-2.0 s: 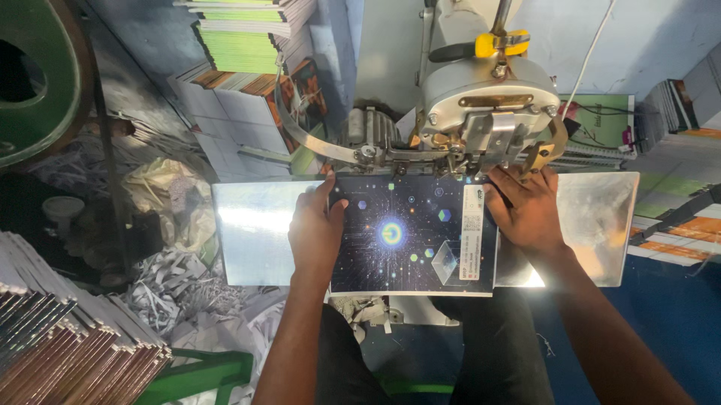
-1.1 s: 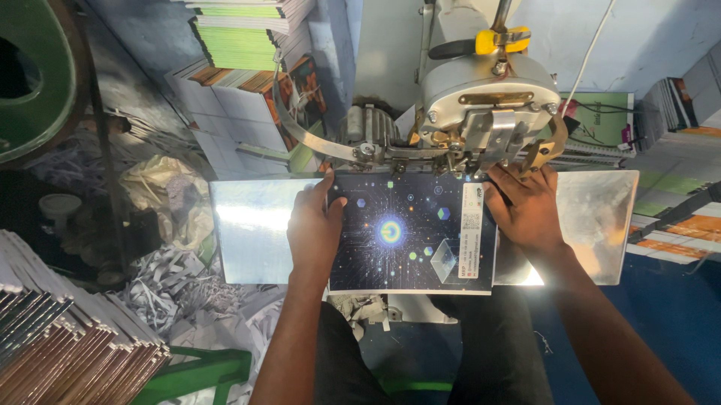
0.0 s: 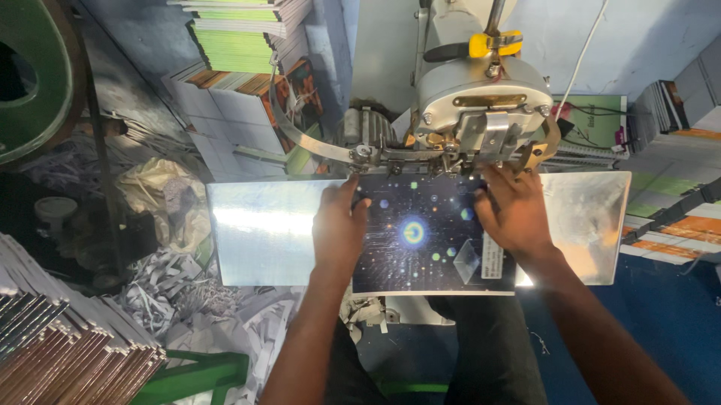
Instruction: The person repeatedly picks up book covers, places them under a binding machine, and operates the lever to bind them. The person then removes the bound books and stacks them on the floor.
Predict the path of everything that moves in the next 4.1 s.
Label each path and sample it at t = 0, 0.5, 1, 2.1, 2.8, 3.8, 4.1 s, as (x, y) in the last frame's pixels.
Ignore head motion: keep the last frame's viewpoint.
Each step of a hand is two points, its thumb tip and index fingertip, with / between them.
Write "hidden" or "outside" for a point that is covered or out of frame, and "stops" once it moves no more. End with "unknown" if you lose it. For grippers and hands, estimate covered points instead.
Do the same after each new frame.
dark blue space-patterned notebook: (434, 233) (454, 232) (465, 233) (519, 233) (529, 233) outside outside
left hand: (366, 201)/(353, 173) (383, 213)/(381, 189) (391, 214)/(393, 190) (442, 220)/(443, 187) (446, 225)/(446, 191) (439, 232)/(439, 195) (440, 232)/(441, 194)
right hand: (479, 196)/(480, 166) (492, 195)/(499, 167) (502, 194)/(508, 168) (493, 199)/(505, 169) (497, 200)/(510, 171) outside outside

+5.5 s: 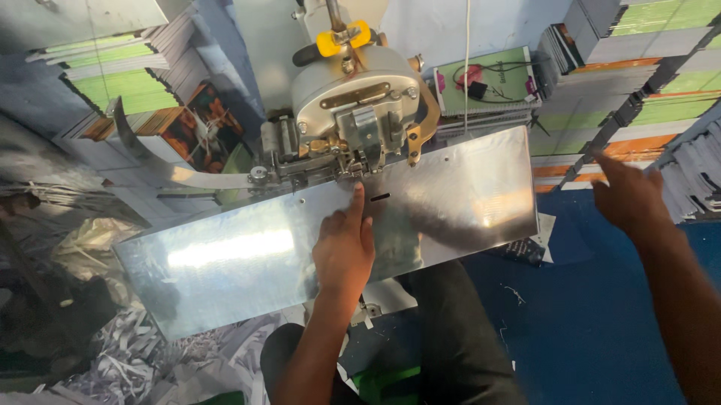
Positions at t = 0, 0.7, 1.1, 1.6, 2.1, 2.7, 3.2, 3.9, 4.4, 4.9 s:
left hand: (368, 221)/(359, 187) (370, 220)/(360, 185) (371, 220)/(361, 184) (372, 219)/(362, 184) (373, 221)/(363, 185) (371, 225)/(364, 196) (267, 268)/(259, 237) outside outside outside
right hand: (598, 186)/(599, 157) (459, 162)/(451, 136) (452, 164)/(448, 138) (439, 164)/(451, 135) (440, 165)/(446, 137) (394, 181)/(399, 154) (379, 179)/(389, 159) (382, 177)/(393, 162) (385, 177)/(396, 161) (365, 220)/(360, 214)

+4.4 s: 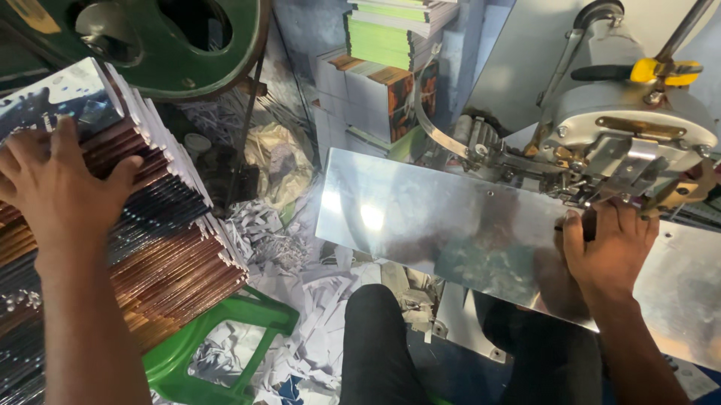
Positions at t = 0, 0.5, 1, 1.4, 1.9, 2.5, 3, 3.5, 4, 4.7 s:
dark blue space-patterned notebook: (45, 110) (41, 148) (143, 178) (184, 185) (332, 202) (373, 199) (384, 187) (378, 198) (386, 200) (384, 200)
left hand: (130, 170)/(59, 135) (103, 183)/(99, 157) (220, 192)/(223, 171) (270, 239)/(268, 198) (304, 178)/(297, 142) (344, 176)/(341, 159) (289, 190)/(282, 165) (351, 172)/(350, 136) (361, 175)/(359, 148) (301, 205)/(307, 195)
right hand: (574, 221)/(594, 214) (540, 245)/(541, 238) (245, 152)/(236, 160) (278, 178)/(271, 172) (400, 216)/(391, 198) (440, 219)/(432, 200) (449, 213)/(442, 197) (445, 220)/(439, 200) (450, 220)/(443, 203) (453, 223)/(446, 205)

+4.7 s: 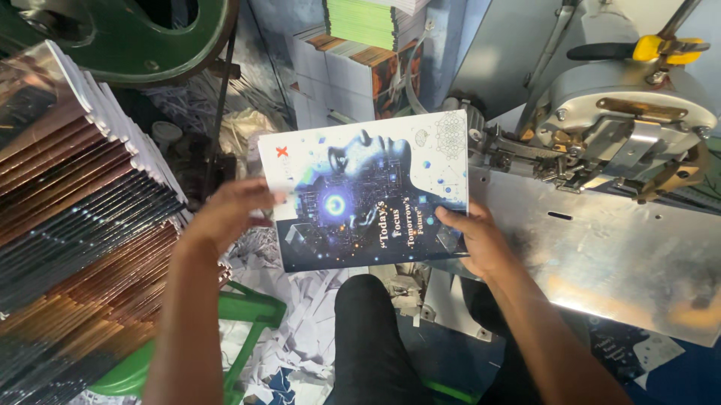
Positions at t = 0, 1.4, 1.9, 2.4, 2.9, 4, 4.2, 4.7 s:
dark blue space-patterned notebook: (370, 191) (301, 187) (310, 168) (358, 188) (391, 202) (492, 231) stops
left hand: (280, 198)/(287, 187) (233, 226)/(232, 194) (185, 140)/(237, 163) (284, 143)/(288, 144) (330, 152)/(324, 152) (423, 178)/(413, 175) (424, 181)/(414, 178) (423, 182)/(414, 171)
right hand: (441, 213)/(433, 194) (404, 234)/(400, 211) (383, 222)/(379, 211) (424, 181)/(419, 179) (456, 179)/(468, 204) (571, 216)/(604, 182) (575, 219)/(592, 188) (574, 221)/(591, 189)

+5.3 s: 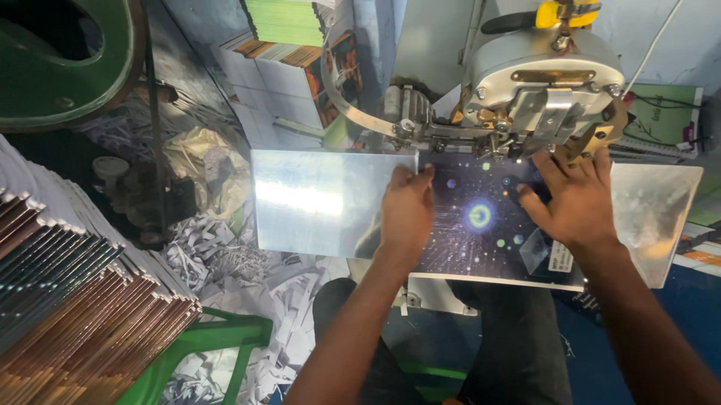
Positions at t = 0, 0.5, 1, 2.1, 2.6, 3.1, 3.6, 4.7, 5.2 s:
dark blue space-patterned notebook: (501, 219) (522, 220) (556, 222) (604, 233) (660, 245) outside outside outside outside
left hand: (426, 183)/(433, 168) (441, 183)/(447, 174) (470, 190)/(478, 172) (491, 200)/(501, 171) (475, 211)/(487, 190) (507, 221)/(510, 211) (609, 256)/(595, 223) (583, 200)/(589, 204) (572, 198)/(582, 207)
right hand: (521, 191)/(538, 152) (536, 196)/(551, 153) (505, 186)/(529, 151) (544, 206)/(557, 158) (636, 210)/(661, 169) (715, 234)/outside outside (715, 249)/(657, 233) outside/(689, 240)

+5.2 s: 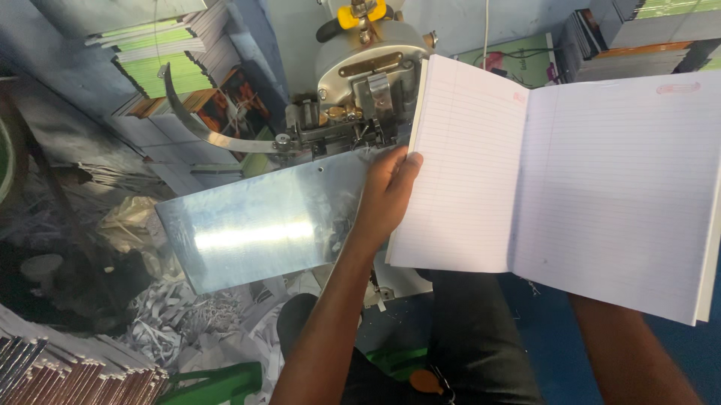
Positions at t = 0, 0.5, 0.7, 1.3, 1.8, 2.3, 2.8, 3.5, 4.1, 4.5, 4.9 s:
dark blue space-patterned notebook: (523, 183) (526, 184) (539, 185) (536, 173) (653, 146) (623, 195) (588, 202) (543, 292) stops
left hand: (417, 156)/(433, 160) (423, 158)/(434, 161) (438, 162)/(448, 159) (487, 167)/(485, 145) (483, 181)/(477, 156) (480, 183)/(478, 162) (477, 183)/(475, 160) (480, 185)/(480, 163) (472, 180)/(476, 161) (409, 187)/(409, 171) (365, 200)/(361, 180)
right hand: (582, 157)/(554, 158) (587, 155)/(562, 158) (581, 161)/(559, 165) (576, 202)/(569, 192) (683, 188)/(699, 170) (652, 215)/(652, 205) (587, 231)/(572, 215) (577, 198)/(579, 185) (529, 162)/(528, 134) (455, 180)/(452, 157) (389, 194)/(383, 172)

